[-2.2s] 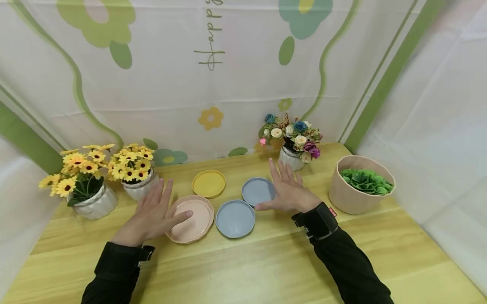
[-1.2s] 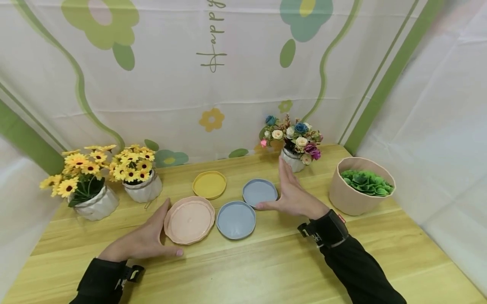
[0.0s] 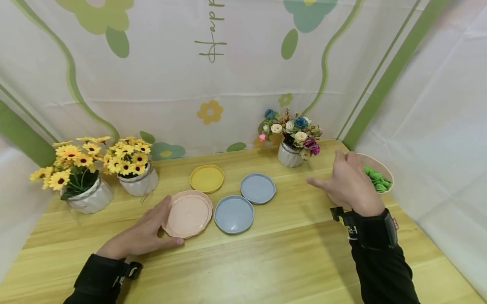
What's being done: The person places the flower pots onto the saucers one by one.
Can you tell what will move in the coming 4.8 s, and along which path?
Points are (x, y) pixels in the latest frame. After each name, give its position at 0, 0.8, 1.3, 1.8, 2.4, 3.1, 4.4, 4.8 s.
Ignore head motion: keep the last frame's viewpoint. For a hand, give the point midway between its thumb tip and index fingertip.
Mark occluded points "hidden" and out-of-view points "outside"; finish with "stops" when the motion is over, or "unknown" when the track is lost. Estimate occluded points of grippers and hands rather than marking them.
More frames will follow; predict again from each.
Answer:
pink pot with green plant: (365, 182) (361, 181) (361, 179) (361, 178) (359, 177) (352, 176) (326, 176) (321, 177)
pink saucer: (187, 214) (187, 212) (187, 212) (188, 212) (193, 214) (200, 218) hidden (207, 223)
larger blue saucer: (234, 215) (234, 215) (234, 215) (234, 215) (237, 215) (245, 219) hidden (252, 221)
right hand: (325, 167) (331, 171) (338, 171) (340, 173) (340, 172) (331, 169) (306, 175) (303, 178)

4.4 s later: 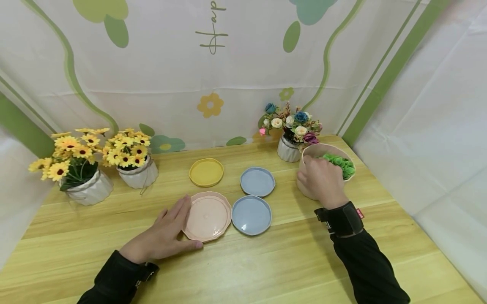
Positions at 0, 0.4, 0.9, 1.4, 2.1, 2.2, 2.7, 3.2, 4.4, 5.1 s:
pink pot with green plant: (326, 171) (321, 172) (314, 174) (308, 176) (301, 178) (301, 178) (297, 179) (295, 180) (289, 181) (278, 187)
pink saucer: hidden (207, 216) (209, 218) (212, 221) (216, 224) (217, 225) (217, 226) (217, 228) (226, 239) (230, 241)
larger blue saucer: hidden (251, 215) (255, 216) (258, 216) (262, 217) (263, 217) (263, 218) (264, 219) (275, 232) (281, 244)
smaller blue saucer: (257, 182) (257, 182) (257, 182) (257, 182) (257, 182) (256, 182) (253, 182) (251, 182) (247, 181) (243, 181)
right hand: (306, 170) (302, 173) (294, 177) (289, 179) (283, 183) (282, 184) (278, 186) (276, 189) (271, 194) (259, 204)

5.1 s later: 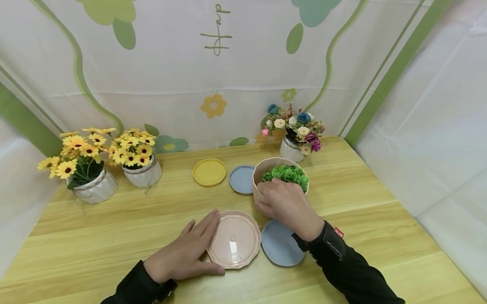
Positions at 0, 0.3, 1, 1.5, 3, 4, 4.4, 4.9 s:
pink pot with green plant: (281, 187) (277, 190) (273, 192) (271, 191) (231, 227) (235, 227) (235, 227) (224, 227)
pink saucer: (233, 240) (234, 240) hidden hidden hidden (234, 249) (234, 249) (225, 250)
right hand: (262, 203) (257, 207) (254, 210) (253, 214) (218, 266) (245, 226) (244, 226) (230, 229)

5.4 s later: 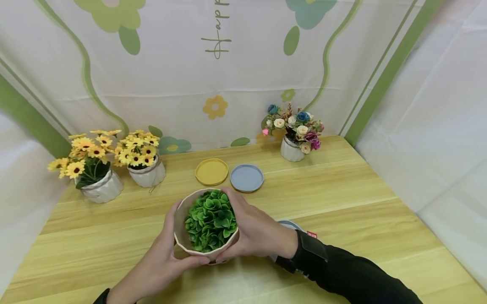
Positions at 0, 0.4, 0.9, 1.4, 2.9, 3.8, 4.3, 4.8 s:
pink pot with green plant: (207, 224) (194, 222) (184, 217) (178, 209) (186, 174) (187, 157) (185, 150) (184, 147)
pink saucer: (212, 241) (202, 240) (194, 235) (189, 226) (194, 193) (192, 175) (190, 168) (190, 164)
yellow saucer: (212, 171) (212, 171) (212, 171) (212, 171) (218, 164) (225, 156) stops
left hand: (192, 225) (179, 225) (167, 219) (164, 210) (169, 172) (170, 158) (169, 151) (169, 147)
right hand: (213, 224) (203, 221) (192, 213) (186, 204) (188, 170) (194, 153) (191, 146) (190, 141)

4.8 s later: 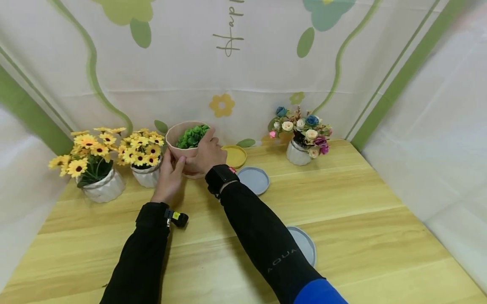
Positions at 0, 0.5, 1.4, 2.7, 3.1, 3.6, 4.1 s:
smaller blue saucer: (253, 181) (253, 181) (253, 181) (254, 182) (255, 181) (253, 185) (248, 194)
left hand: (174, 147) (171, 151) (169, 198) (253, 178) (254, 179) (252, 182) (247, 192)
right hand: (196, 141) (197, 141) (287, 173) (304, 139) stops

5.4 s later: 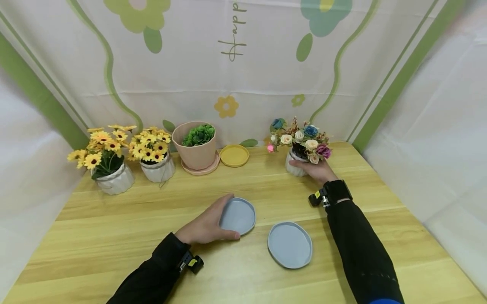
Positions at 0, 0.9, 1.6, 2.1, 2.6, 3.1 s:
white pot with multicolored roses: (301, 150) (296, 160) (285, 163) (273, 167) (263, 174) (259, 180)
right hand: (300, 151) (293, 159) (279, 164) (267, 171) (260, 178) (254, 185)

